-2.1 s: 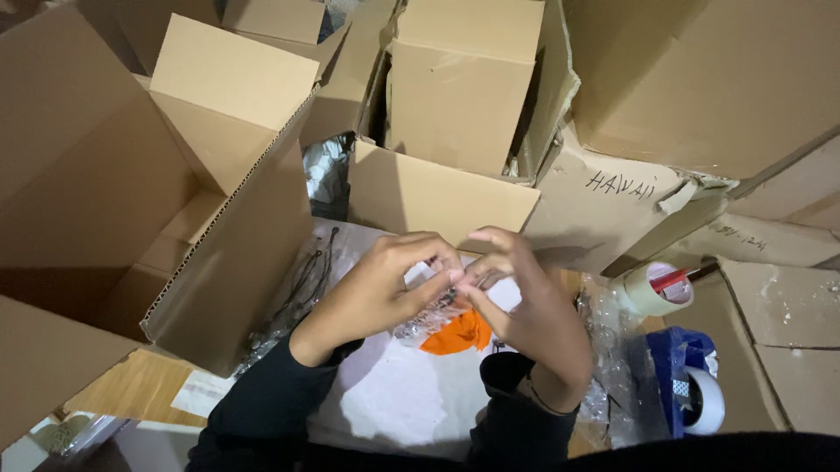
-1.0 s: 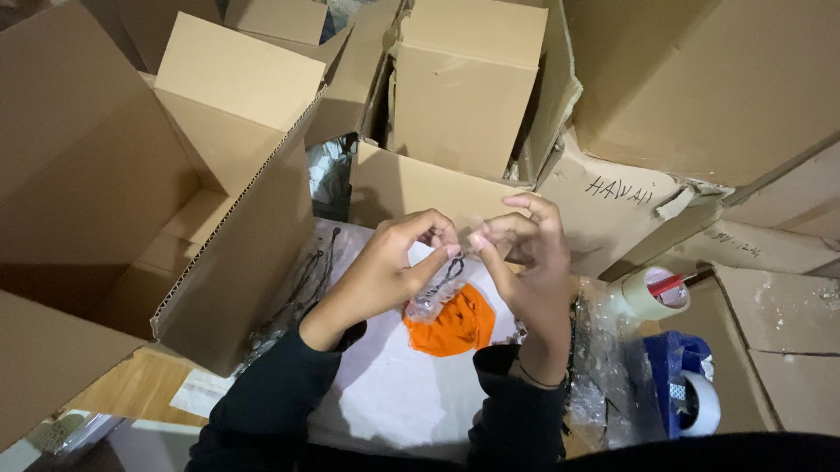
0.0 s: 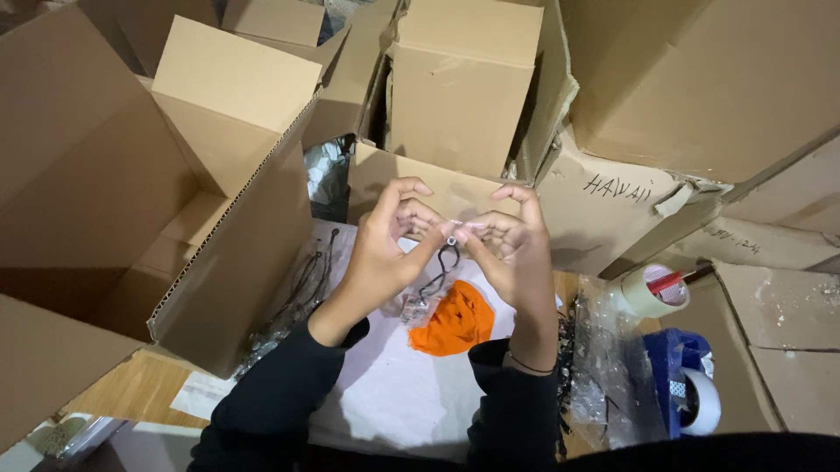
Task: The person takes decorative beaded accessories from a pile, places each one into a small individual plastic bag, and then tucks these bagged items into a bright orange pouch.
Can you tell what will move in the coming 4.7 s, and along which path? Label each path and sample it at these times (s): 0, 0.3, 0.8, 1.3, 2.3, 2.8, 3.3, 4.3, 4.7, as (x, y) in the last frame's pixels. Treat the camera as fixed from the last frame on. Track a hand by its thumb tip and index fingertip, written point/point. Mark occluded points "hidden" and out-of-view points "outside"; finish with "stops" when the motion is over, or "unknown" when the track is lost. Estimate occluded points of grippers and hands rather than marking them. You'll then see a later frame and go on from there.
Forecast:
clear plastic bag with beaded cord: (434, 273) (441, 268) (443, 268) (464, 217) (467, 235) (462, 249) (455, 266) (480, 268) (481, 268)
left hand: (445, 229)/(430, 193) (451, 250)/(438, 202) (452, 248)/(441, 215) (460, 246)/(447, 202) (471, 246)/(459, 206) (462, 259)/(478, 230) (450, 240)/(461, 208) (471, 250)/(475, 233) (476, 251)/(478, 235)
right hand: (460, 233)/(492, 195) (468, 232)/(503, 197) (481, 226)/(508, 194) (469, 245)/(487, 220) (482, 227)/(503, 218) (454, 251)/(472, 224) (526, 305)/(544, 277) (730, 453)/(720, 466) (745, 461)/(740, 448)

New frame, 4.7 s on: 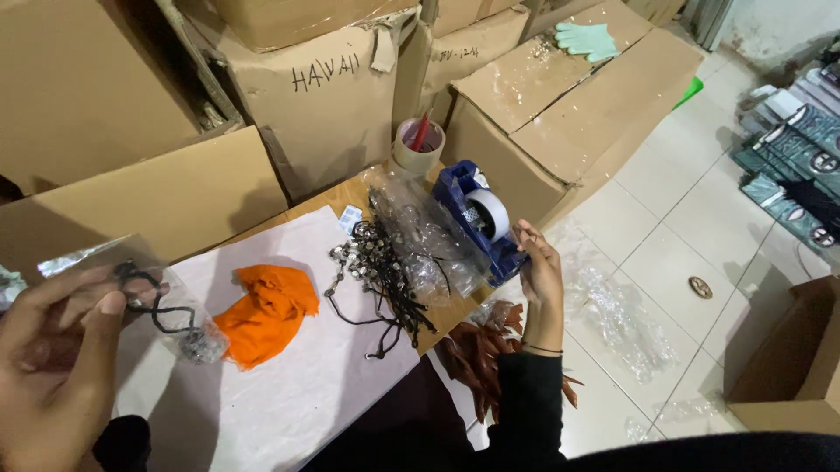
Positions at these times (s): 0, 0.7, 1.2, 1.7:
right hand: (524, 236)/(517, 229) (548, 254)/(539, 252) (542, 254)/(541, 244) (540, 257)/(539, 256)

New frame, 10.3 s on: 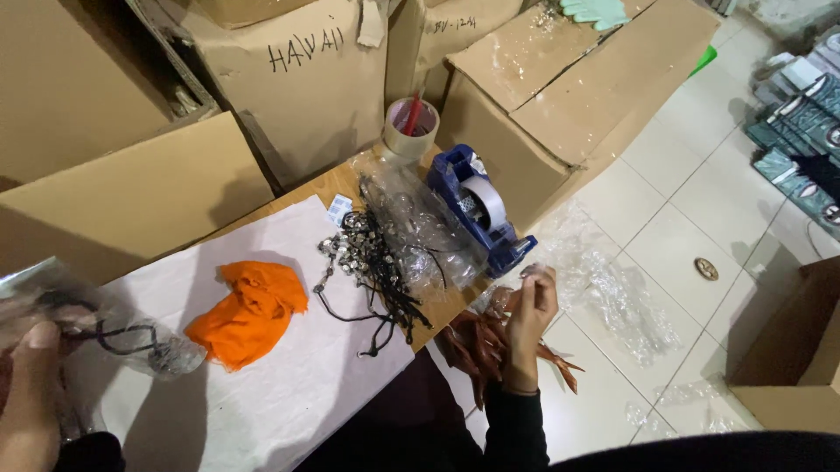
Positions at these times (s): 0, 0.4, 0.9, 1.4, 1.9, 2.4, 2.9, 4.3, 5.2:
clear plastic bag with beaded cord: hidden (104, 332) (87, 371) (56, 401) (111, 365) (121, 369) (153, 379) (146, 424) (16, 430)
right hand: (526, 275)/(522, 283) (458, 295)/(463, 299) (317, 349)/(317, 336) (172, 373)/(177, 365) (175, 343)/(187, 332) (175, 336)/(208, 319) (172, 372)/(191, 360) (213, 462)/(223, 423) (280, 431)/(278, 429)

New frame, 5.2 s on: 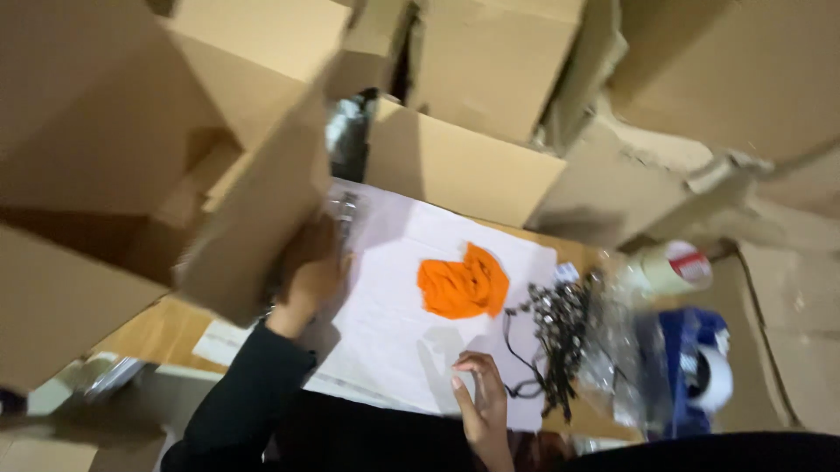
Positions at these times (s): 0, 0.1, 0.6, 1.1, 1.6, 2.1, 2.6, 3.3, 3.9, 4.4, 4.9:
clear plastic bag with beaded cord: (337, 229) (337, 230) (329, 260) stops
black cord with silver beads: (512, 349) (512, 349) (512, 349) (530, 335) (524, 358) (483, 361) (488, 354) (498, 298) (501, 261) (504, 262) (514, 260)
left hand: (351, 254)/(334, 219) (352, 259)/(334, 219) (347, 275)/(318, 253) (465, 361)/(470, 317) (497, 364)/(505, 351) (473, 340)/(463, 343) (498, 360)/(503, 325) (521, 255)/(523, 253) (507, 227)/(532, 226) (507, 237)/(535, 232) (520, 224)/(528, 219)
right hand: (460, 376)/(457, 373) (474, 379)/(472, 374) (566, 376)/(573, 372) (543, 365)/(544, 352) (500, 352)/(497, 358) (530, 353)/(529, 344) (527, 328)/(526, 316) (540, 257)/(540, 244) (541, 219)/(530, 229) (540, 223)/(523, 223) (541, 207)/(529, 214)

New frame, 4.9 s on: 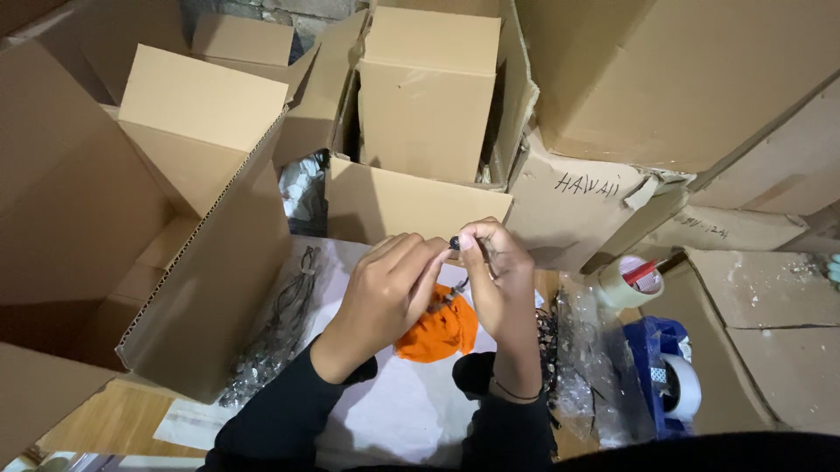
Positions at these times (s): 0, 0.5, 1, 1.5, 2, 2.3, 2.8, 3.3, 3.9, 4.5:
black cord with silver beads: (450, 291) (439, 312) (427, 315) (389, 327) (375, 334) (381, 337) (384, 338) (395, 334) stops
orange cloth pouch: (438, 329) (438, 329) (438, 329) (424, 325) (432, 303) (452, 246) (442, 279) (438, 272) (437, 294) (436, 276)
left hand: (443, 258)/(450, 253) (450, 269)/(455, 260) (420, 243)/(424, 245) (418, 242)/(422, 246) (421, 238)/(430, 246) (440, 254)/(447, 255) (439, 262)/(445, 255) (434, 248)/(433, 205) (450, 258)/(432, 261) (438, 240)/(440, 245)
right hand: (464, 240)/(456, 247) (465, 251)/(453, 267) (465, 252)/(463, 245) (413, 291)/(413, 281) (447, 257)/(442, 246) (484, 236)/(483, 224) (459, 237)/(465, 235) (467, 235)/(461, 234) (445, 261)/(461, 247) (449, 245)/(451, 231)

